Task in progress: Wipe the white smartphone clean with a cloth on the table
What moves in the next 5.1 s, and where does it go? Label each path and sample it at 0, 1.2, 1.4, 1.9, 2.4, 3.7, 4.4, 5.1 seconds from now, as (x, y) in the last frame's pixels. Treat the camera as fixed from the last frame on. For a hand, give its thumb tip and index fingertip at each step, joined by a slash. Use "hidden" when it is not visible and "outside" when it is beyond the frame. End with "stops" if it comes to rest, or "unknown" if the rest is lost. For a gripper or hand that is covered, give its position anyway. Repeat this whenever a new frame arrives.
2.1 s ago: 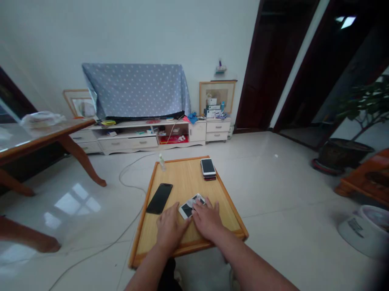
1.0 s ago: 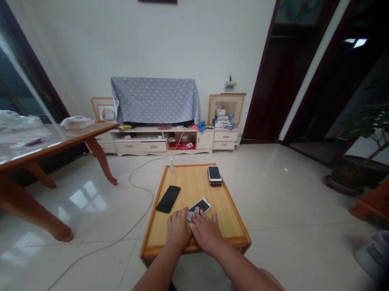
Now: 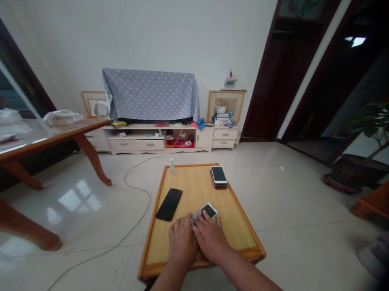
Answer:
small white cloth: (197, 217) (207, 207) (197, 218) (197, 217) (196, 218) (211, 211) (197, 218) (202, 207)
right hand: (197, 225)/(192, 219) (207, 215)/(204, 211) (200, 225)/(195, 219) (199, 225)/(194, 219) (195, 230)/(191, 222) (210, 219)/(207, 215) (197, 225)/(192, 222) (202, 215)/(198, 210)

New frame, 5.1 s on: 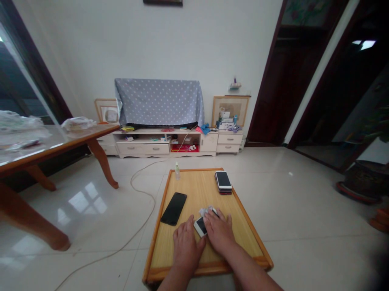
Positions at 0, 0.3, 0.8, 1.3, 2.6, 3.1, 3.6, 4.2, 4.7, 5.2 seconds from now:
small white cloth: (206, 212) (200, 212) (203, 215) (210, 218) (216, 223) (217, 220) (226, 211) (216, 215) (209, 223) (203, 222)
left hand: (200, 237)/(192, 218) (200, 236)/(193, 217) (200, 235)/(193, 217) (203, 236)/(194, 218) (205, 236)/(196, 220) (201, 235)/(197, 222) (203, 233)/(203, 222) (204, 233)/(205, 228) (205, 233)/(207, 229) (203, 232)/(205, 226)
right hand: (206, 219)/(202, 215) (203, 220)/(199, 215) (206, 224)/(202, 219) (213, 226)/(209, 223) (221, 228)/(219, 229) (224, 224)/(221, 225) (229, 212)/(225, 210) (220, 215)/(217, 219) (214, 219)/(209, 220) (206, 224)/(203, 226)

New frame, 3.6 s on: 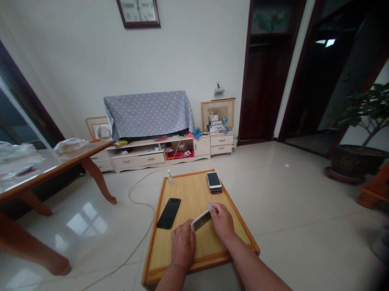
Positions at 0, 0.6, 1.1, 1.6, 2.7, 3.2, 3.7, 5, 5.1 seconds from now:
small white cloth: (211, 207) (203, 212) (197, 220) (191, 220) (192, 220) (203, 212) (196, 217) (203, 211) (207, 208)
left hand: (192, 230)/(192, 221) (192, 229)/(194, 225) (193, 230)/(196, 226) (192, 229)/(194, 224) (193, 230)/(195, 228) stops
right hand: (213, 208)/(211, 207) (205, 211)/(204, 215) (200, 216)/(197, 218) (194, 221)/(192, 224) (196, 220)/(197, 226) (206, 213)/(205, 216) (201, 218)/(200, 221) (207, 212)/(206, 215) (210, 208)/(209, 212)

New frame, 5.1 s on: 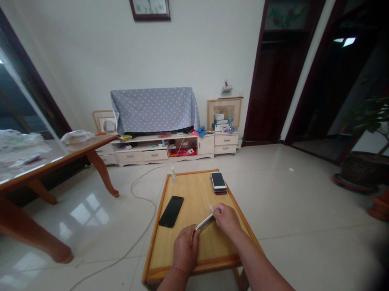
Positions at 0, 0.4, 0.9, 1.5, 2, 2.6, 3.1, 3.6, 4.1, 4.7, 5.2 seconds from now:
white smartphone: (205, 222) (202, 224) (209, 217) (210, 217) (203, 224) (211, 217) (204, 223) stops
small white cloth: (213, 209) (201, 218) (196, 222) (197, 222) (200, 220) (197, 222) (209, 212) (215, 209) stops
right hand: (216, 210)/(215, 214) (205, 220)/(204, 224) (200, 226)/(199, 229) (200, 225)/(200, 228) (204, 222)/(204, 226) (201, 224)/(201, 228) (212, 213)/(211, 219) (217, 208)/(217, 214) (216, 209)/(216, 215) (216, 209)/(215, 215) (216, 205)/(216, 212)

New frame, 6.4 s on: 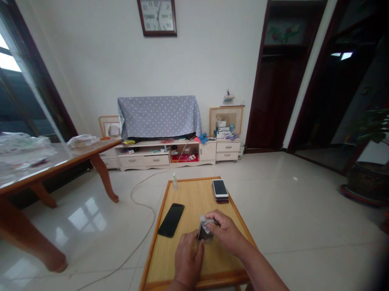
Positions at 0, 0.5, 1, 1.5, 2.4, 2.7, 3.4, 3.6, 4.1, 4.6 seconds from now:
small white cloth: (206, 223) (205, 228) (205, 228) (208, 224) (207, 227) (209, 225) (202, 231) (204, 225) (207, 224) (207, 223)
left hand: (201, 242)/(201, 234) (205, 240)/(208, 237) stops

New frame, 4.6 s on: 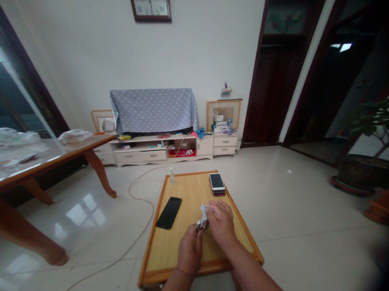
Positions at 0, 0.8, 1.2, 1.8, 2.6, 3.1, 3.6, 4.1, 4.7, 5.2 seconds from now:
white smartphone: (201, 226) (200, 229) (198, 231) (200, 227) (198, 220) (197, 222) (200, 226) (199, 230) (203, 226) (208, 222)
small white cloth: (204, 215) (200, 219) (194, 225) (202, 216) (205, 220) (208, 219) (204, 222) (203, 224) (210, 216) (197, 224)
right hand: (209, 210)/(205, 210) (206, 213)/(202, 213) (199, 219)/(195, 220) (207, 212)/(204, 212) (204, 217)/(199, 216) (207, 222)/(204, 220) (210, 223)/(206, 221) (209, 226)/(203, 224) (213, 214)/(208, 212) (200, 226)/(197, 228)

